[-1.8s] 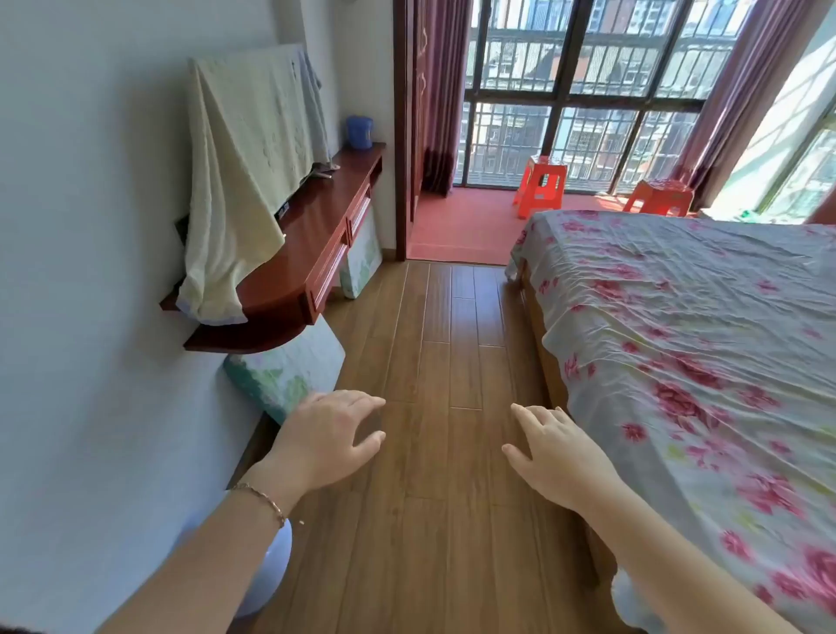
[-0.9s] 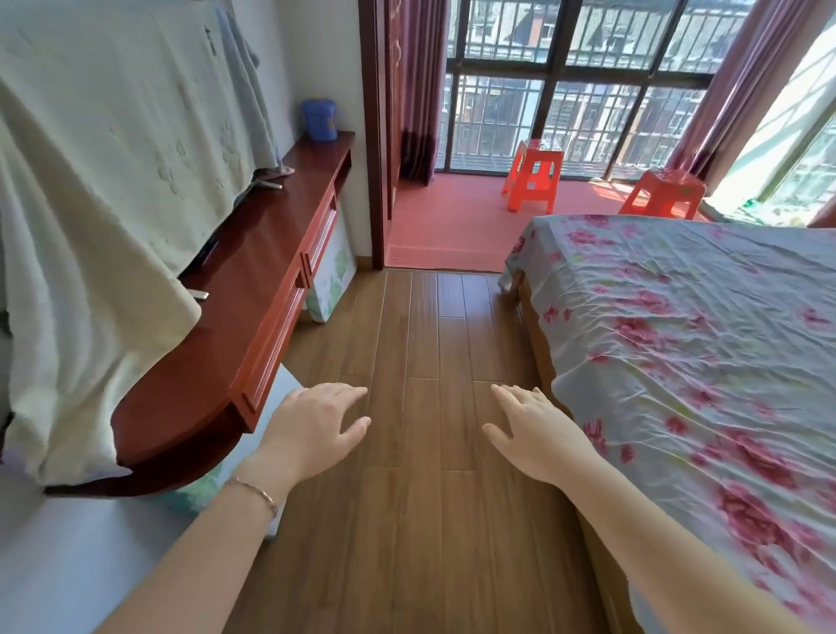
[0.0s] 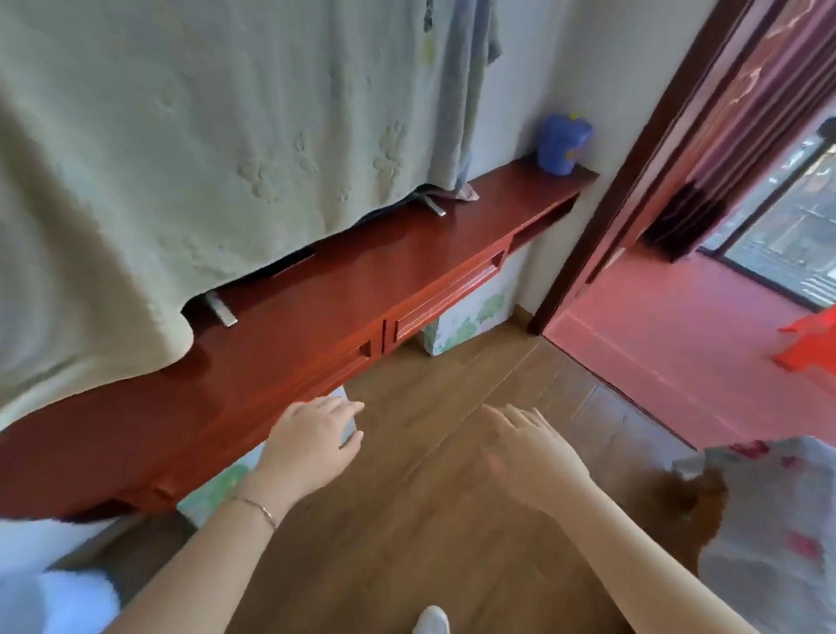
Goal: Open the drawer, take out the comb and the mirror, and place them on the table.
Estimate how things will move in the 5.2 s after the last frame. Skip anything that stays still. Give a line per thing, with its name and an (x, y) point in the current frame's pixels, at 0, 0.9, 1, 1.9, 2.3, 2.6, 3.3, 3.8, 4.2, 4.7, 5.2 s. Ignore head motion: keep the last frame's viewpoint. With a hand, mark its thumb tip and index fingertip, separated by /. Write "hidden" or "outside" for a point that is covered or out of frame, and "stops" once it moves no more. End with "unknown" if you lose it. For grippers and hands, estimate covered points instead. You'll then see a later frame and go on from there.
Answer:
red-fronted wooden drawer: (268, 416) (268, 416) (268, 416) (289, 417) (304, 436) (315, 447) stops
yellow hand mirror: hidden hidden hidden hidden (268, 411) (268, 411) (268, 411) (262, 448) (273, 429) (301, 437) (311, 405)
cream comb: hidden hidden hidden hidden (320, 368) (320, 368) (320, 368) (332, 385) (333, 387) (332, 396) (359, 371)
left hand: (363, 424)/(366, 396) (227, 443)/(237, 443) (224, 454)/(236, 451) (224, 492)/(239, 465) (258, 534)/(270, 513) (280, 560)/(289, 532) (327, 415)/(340, 417) (324, 440)/(267, 437) (307, 461)/(266, 441) (299, 468)/(274, 475) (297, 446)/(301, 443)
right hand: (488, 439)/(479, 395) (312, 393)/(314, 391) (317, 388)/(319, 396) (351, 396)/(340, 388) (379, 429)/(378, 416) (391, 442)/(383, 433) (369, 388)/(380, 401) (346, 394)/(359, 385) (340, 400)/(356, 384) (339, 398)/(340, 396) (371, 374)/(367, 371)

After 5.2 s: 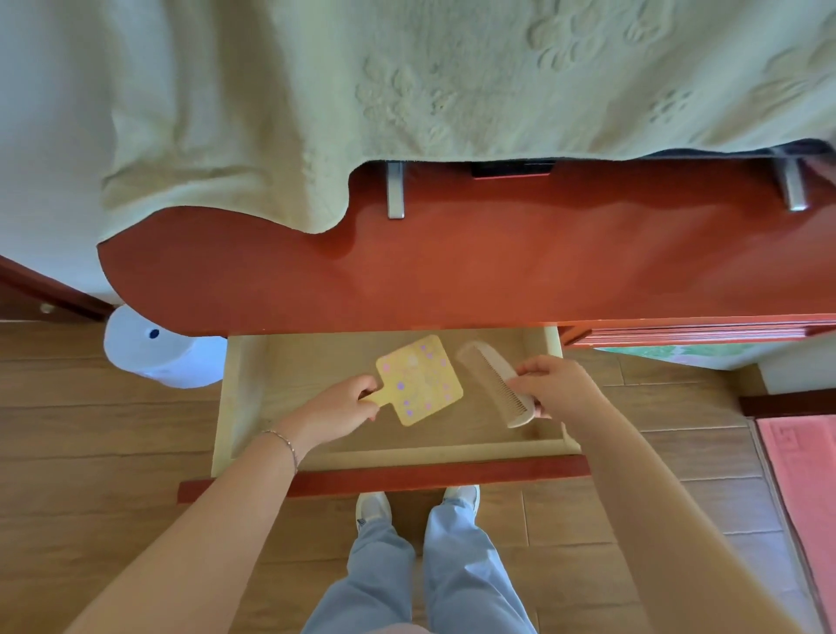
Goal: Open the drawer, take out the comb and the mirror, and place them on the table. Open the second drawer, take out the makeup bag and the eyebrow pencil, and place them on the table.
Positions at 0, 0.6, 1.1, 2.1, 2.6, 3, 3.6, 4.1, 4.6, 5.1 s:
red-fronted wooden drawer: (392, 425) (392, 425) (392, 425) (392, 425) (392, 425) (397, 384) (388, 351) (359, 346) stops
yellow hand mirror: (415, 382) (462, 241) (457, 227) stops
cream comb: (496, 383) (536, 250) (522, 242) stops
left hand: (377, 406)/(383, 408) (437, 280)/(445, 280) (451, 265)/(445, 262) (425, 415)/(409, 346) (389, 490)/(393, 381) (385, 427)/(383, 331) (360, 333)/(385, 308) (440, 363)/(454, 334) (641, 390)/(641, 365) (733, 356)/(716, 335)
right hand: (510, 384)/(508, 377) (549, 264)/(547, 259) (535, 250)/(537, 252) (431, 419)/(447, 353) (429, 488)/(424, 385) (430, 425)/(434, 339) (442, 318)/(426, 321) (498, 366)/(505, 335) (777, 524)/(834, 491) outside

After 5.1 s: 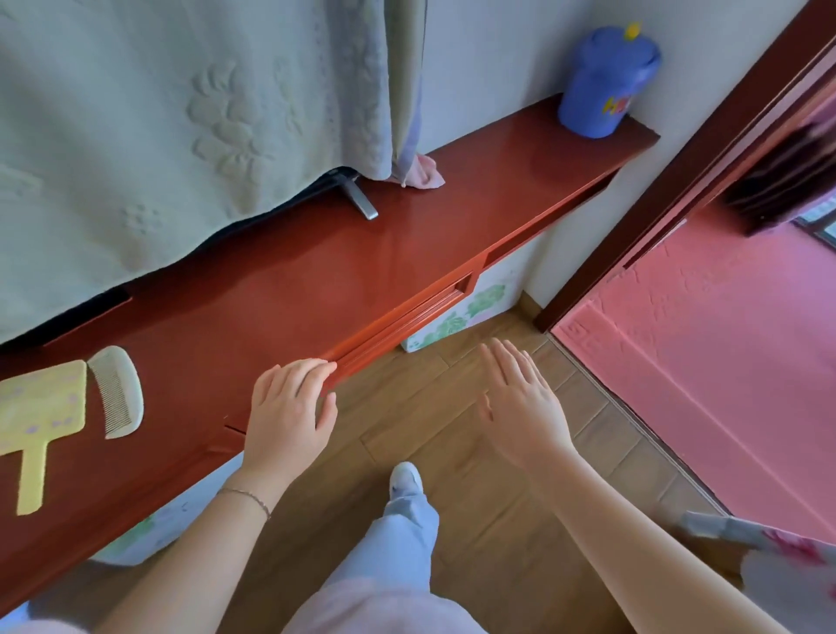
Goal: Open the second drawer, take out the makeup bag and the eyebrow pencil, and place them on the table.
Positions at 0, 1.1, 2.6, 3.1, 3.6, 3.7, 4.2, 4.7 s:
red-fronted wooden drawer: (392, 331) (392, 331) (416, 389) (421, 392) stops
left hand: (330, 390)/(329, 370) (358, 381)/(361, 375) (359, 499)/(366, 476) unknown
right hand: (487, 400)/(491, 353) (440, 342)/(424, 349) (491, 395)/(487, 385) unknown

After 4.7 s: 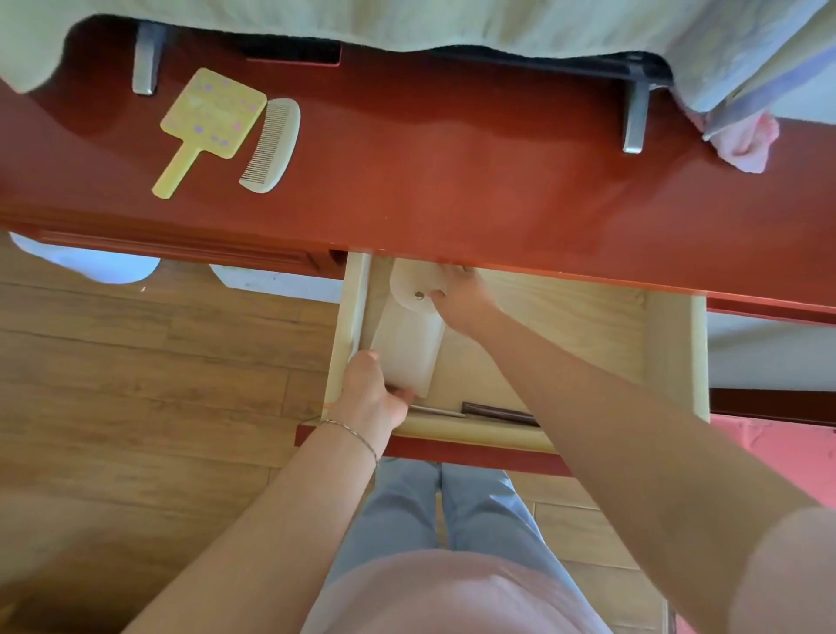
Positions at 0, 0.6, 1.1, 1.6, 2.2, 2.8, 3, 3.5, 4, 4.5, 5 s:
cream makeup bag: (411, 327) (447, 374) (398, 190) (378, 151) (367, 152) stops
thin pale eyebrow pencil: (426, 409) (426, 409) (426, 409) (426, 409) (426, 409) (441, 411) (436, 406) (494, 174) (478, 170) stops
dark brown eyebrow pencil: (502, 414) (502, 414) (502, 414) (502, 414) (502, 414) (505, 417) (514, 396) (550, 180) (531, 165) stops
left hand: (386, 352)/(389, 354) (413, 403)/(411, 396) (356, 230)/(354, 187) (353, 199)/(347, 157) (426, 399)/(429, 402) (425, 403)/(405, 409) (428, 402)/(419, 409) (500, 152)/(488, 157) (485, 150)/(469, 137) (506, 393)/(518, 313) (473, 459)/(503, 373)
right hand: (437, 288)/(444, 259) (475, 328)/(480, 300) (434, 137)/(435, 90) (395, 117)/(407, 67) (512, 401)/(501, 387) (519, 414)/(516, 415) (522, 398)/(516, 400) (542, 174)/(543, 193) (524, 162)/(546, 170) (519, 370)/(539, 295) (526, 474)/(526, 367)

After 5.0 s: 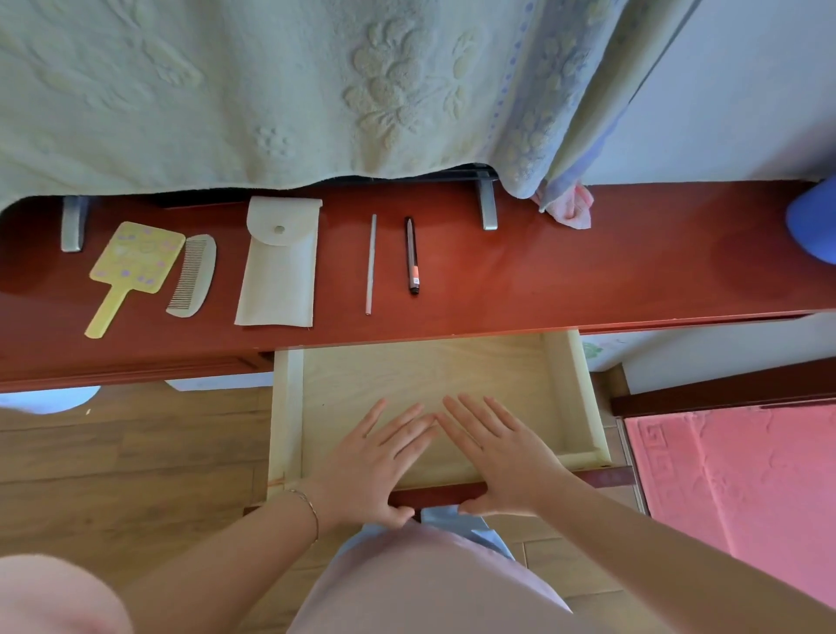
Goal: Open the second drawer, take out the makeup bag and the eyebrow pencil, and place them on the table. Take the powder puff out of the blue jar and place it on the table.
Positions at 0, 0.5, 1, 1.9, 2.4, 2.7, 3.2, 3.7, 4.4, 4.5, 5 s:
red-fronted wooden drawer: (438, 425) (431, 371) (430, 352) hidden hidden hidden hidden hidden hidden hidden hidden
left hand: (412, 514)/(427, 429) (400, 397)/(408, 334) (386, 336)/(412, 326) (650, 304)/(655, 289) outside/(830, 308) outside outside outside outside outside outside
right hand: (462, 517)/(448, 418) (450, 398)/(456, 313) (458, 337)/(453, 325) (724, 409)/(769, 385) outside outside outside outside outside outside outside

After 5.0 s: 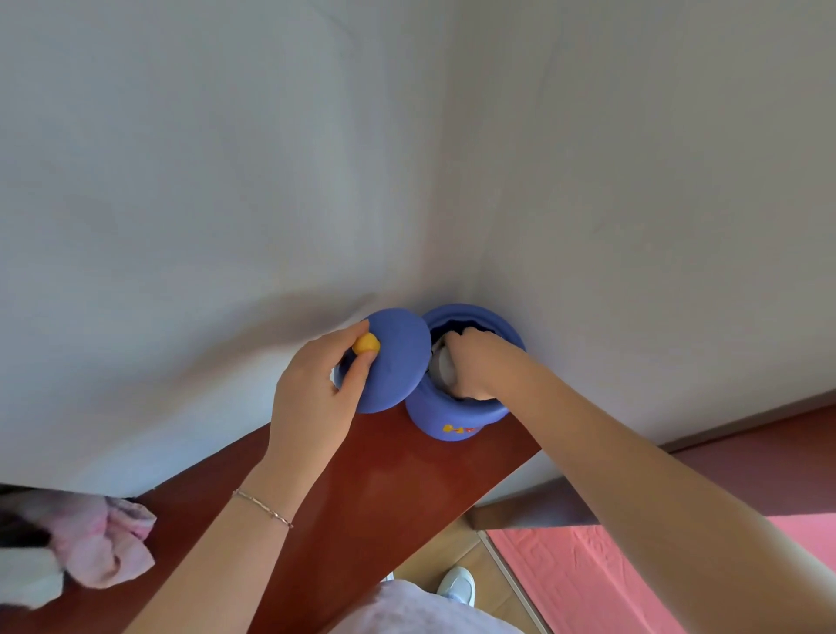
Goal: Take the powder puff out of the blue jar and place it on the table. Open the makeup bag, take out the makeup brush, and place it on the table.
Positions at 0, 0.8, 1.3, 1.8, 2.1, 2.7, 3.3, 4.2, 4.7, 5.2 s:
blue jar lid with yellow knob: (383, 359) (408, 338) (464, 345) (473, 353) (454, 345) (454, 345) (454, 345) hidden hidden hidden
round white powder puff: (444, 365) (458, 347) (534, 362) (527, 366) (460, 374) (193, 549) (140, 606) outside hidden hidden
left hand: (370, 347)/(370, 328) (395, 329)/(396, 308) (456, 337)/(460, 326) (470, 345)/(478, 323) (432, 350)/(435, 347) (180, 548)/(182, 526) (129, 595)/(131, 578) outside unknown
right hand: (447, 375)/(448, 346) (424, 370)/(433, 328) (515, 379)/(537, 324) (510, 386)/(532, 321) (444, 403)/(451, 326) (219, 574)/(191, 493) (169, 631)/(147, 542) outside outside outside

